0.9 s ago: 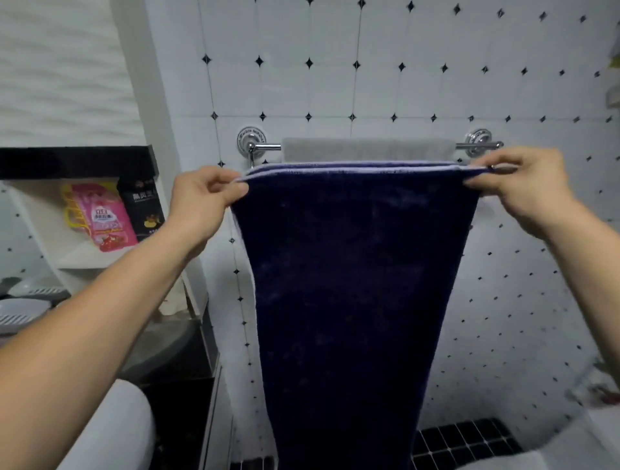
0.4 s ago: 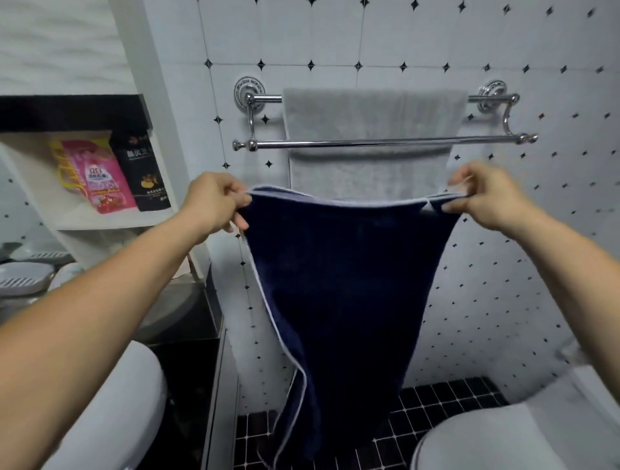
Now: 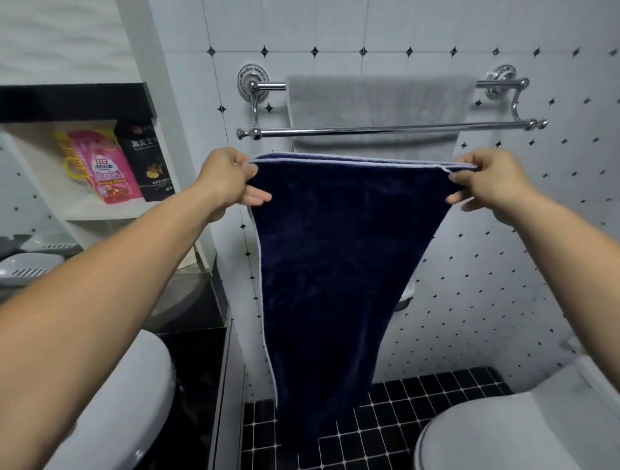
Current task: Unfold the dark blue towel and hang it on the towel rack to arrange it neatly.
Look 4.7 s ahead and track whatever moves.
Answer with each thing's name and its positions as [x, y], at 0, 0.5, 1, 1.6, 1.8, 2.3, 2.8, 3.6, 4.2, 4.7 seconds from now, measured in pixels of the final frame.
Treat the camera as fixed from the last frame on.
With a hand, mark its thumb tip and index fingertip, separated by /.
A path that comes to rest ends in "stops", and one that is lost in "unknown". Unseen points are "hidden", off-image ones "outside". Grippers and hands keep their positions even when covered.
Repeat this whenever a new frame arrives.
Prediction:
dark blue towel: [339, 281] [348, 269] [353, 284] [374, 239] [381, 226] [388, 209] [382, 211] [384, 217] [373, 218] [346, 219]
left hand: [250, 166]/[249, 166] [259, 170]/[258, 170] [273, 177]/[273, 170] [288, 160]/[285, 156] [296, 147]/[290, 139] [302, 141]/[291, 128] [313, 120]/[290, 118] [312, 116]/[315, 140] [311, 228]/[309, 243] [295, 296]/[283, 309]
right hand: [456, 176]/[452, 171] [465, 173]/[466, 169] [464, 173]/[472, 172] [454, 149]/[459, 148] [452, 139]/[451, 133] [472, 110]/[471, 110] [447, 113]/[448, 112] [457, 114]/[452, 135] [450, 208]/[454, 232] [418, 280]/[423, 301]

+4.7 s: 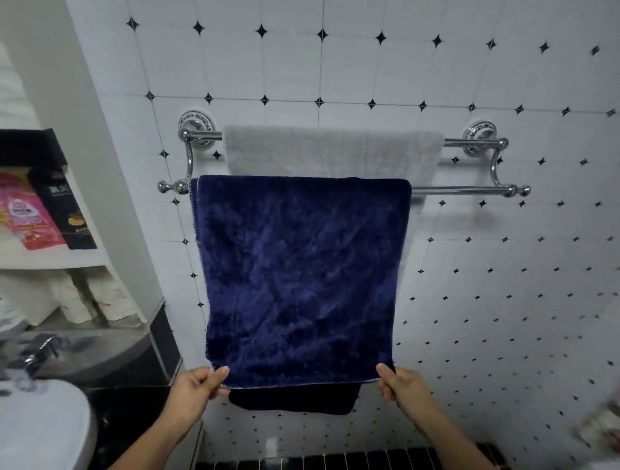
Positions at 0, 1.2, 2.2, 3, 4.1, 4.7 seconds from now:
dark blue towel: [300, 281] [302, 279] [302, 284] [316, 283] [326, 286] [320, 275]
left hand: [228, 371]/[209, 389] [214, 215]/[213, 220] [216, 198]/[182, 187] [203, 161]/[193, 170] [219, 177]/[215, 191] [226, 183]/[222, 189]
right hand: [378, 364]/[382, 393] [396, 217]/[393, 219] [392, 193]/[387, 194] [412, 182]/[406, 179] [419, 183]/[426, 188] [421, 184]/[422, 191]

